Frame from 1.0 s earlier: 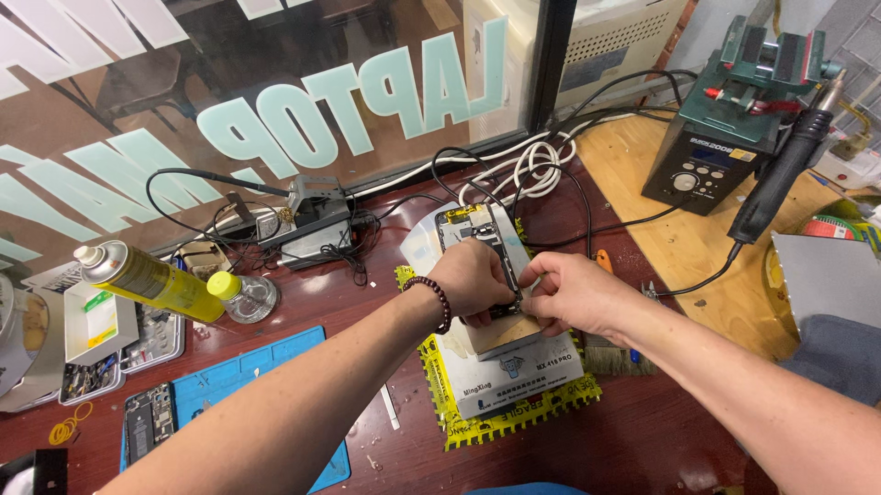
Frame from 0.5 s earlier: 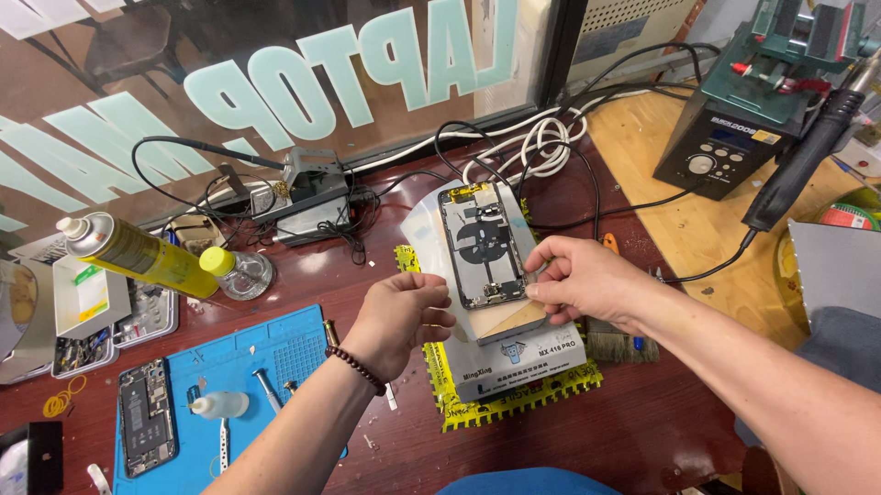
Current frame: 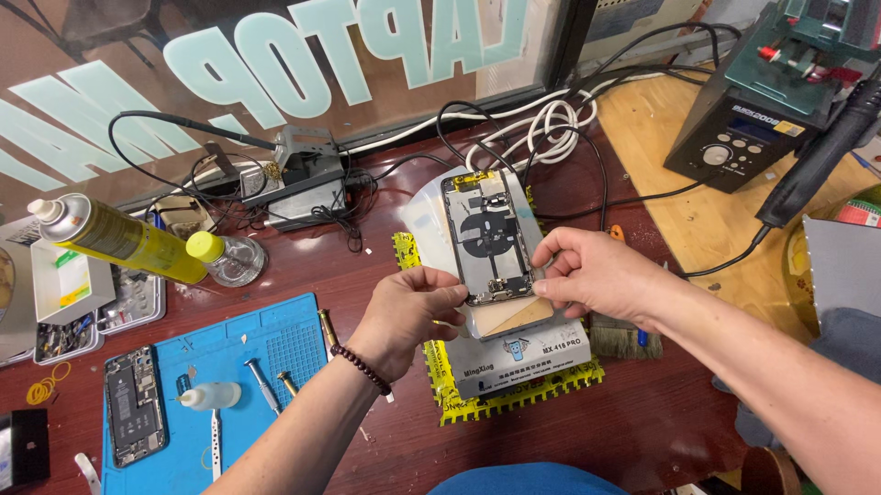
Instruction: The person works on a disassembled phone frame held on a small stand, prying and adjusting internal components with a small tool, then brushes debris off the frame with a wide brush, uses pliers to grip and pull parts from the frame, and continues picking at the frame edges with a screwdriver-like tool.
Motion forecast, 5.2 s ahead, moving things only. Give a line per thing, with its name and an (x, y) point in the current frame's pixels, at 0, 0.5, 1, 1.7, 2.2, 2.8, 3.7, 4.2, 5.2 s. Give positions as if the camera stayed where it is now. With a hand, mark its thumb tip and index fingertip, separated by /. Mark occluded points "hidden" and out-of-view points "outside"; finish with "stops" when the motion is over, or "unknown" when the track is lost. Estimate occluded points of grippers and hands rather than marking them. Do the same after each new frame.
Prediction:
disassembled phone frame: (487, 237) (485, 235) (487, 233) (476, 153) (478, 159) (493, 194) (493, 236) stops
left hand: (464, 290)/(455, 290) (465, 291)/(456, 291) (472, 281)/(459, 279) (410, 128)/(424, 135) (446, 224)/(455, 180) (464, 239)/(481, 215) (475, 260)/(471, 244) (384, 271)/(384, 274) (342, 335)/(327, 333)
right hand: (532, 288)/(533, 269) (538, 286)/(518, 275) (530, 267)/(530, 244) (545, 103)/(541, 130) (554, 196)/(530, 162) (550, 196)/(533, 166) (535, 258)/(524, 253) (521, 255)/(537, 246) (520, 236)/(526, 235)

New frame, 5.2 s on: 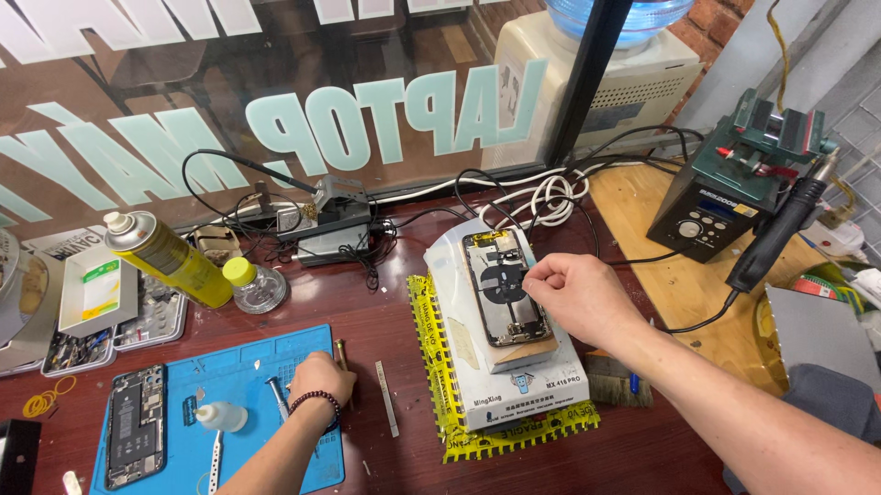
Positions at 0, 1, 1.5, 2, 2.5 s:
brass and brown precision screwdriver: (343, 366) (369, 378) (369, 378) (369, 378) (397, 290)
silver precision screwdriver: (279, 399) (279, 399) (276, 383) (261, 419) (261, 419)
left hand: (349, 374)/(334, 372) (357, 377)/(344, 387) (318, 383)/(299, 380) (363, 376)/(345, 379) (398, 311)/(400, 309)
right hand: (529, 286)/(532, 287) (529, 275)/(531, 279) (538, 276)/(539, 282) (546, 268)/(546, 275) (566, 263)/(561, 272)

